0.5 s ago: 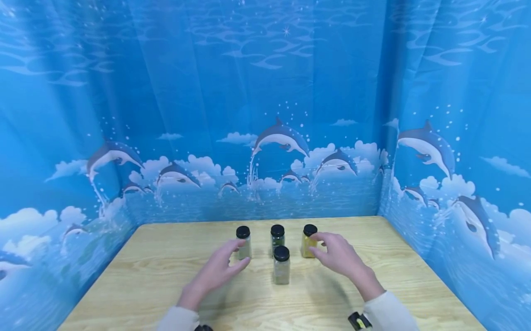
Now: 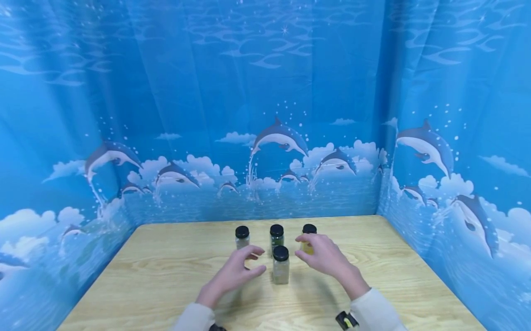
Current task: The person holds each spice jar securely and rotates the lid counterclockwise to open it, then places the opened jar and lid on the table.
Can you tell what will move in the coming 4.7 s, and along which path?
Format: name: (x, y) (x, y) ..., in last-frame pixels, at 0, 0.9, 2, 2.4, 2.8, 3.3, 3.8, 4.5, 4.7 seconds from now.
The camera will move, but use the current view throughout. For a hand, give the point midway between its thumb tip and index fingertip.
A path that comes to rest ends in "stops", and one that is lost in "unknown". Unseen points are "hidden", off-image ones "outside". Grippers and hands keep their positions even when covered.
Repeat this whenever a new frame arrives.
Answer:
glass spice jar with black lid and pale contents: (280, 266) (280, 266) (278, 268) (272, 273) (269, 276) stops
left hand: (264, 260) (275, 265) (276, 268) (272, 273) (267, 279) stops
right hand: (295, 248) (285, 248) (280, 253) (273, 257) (269, 263) (268, 266) stops

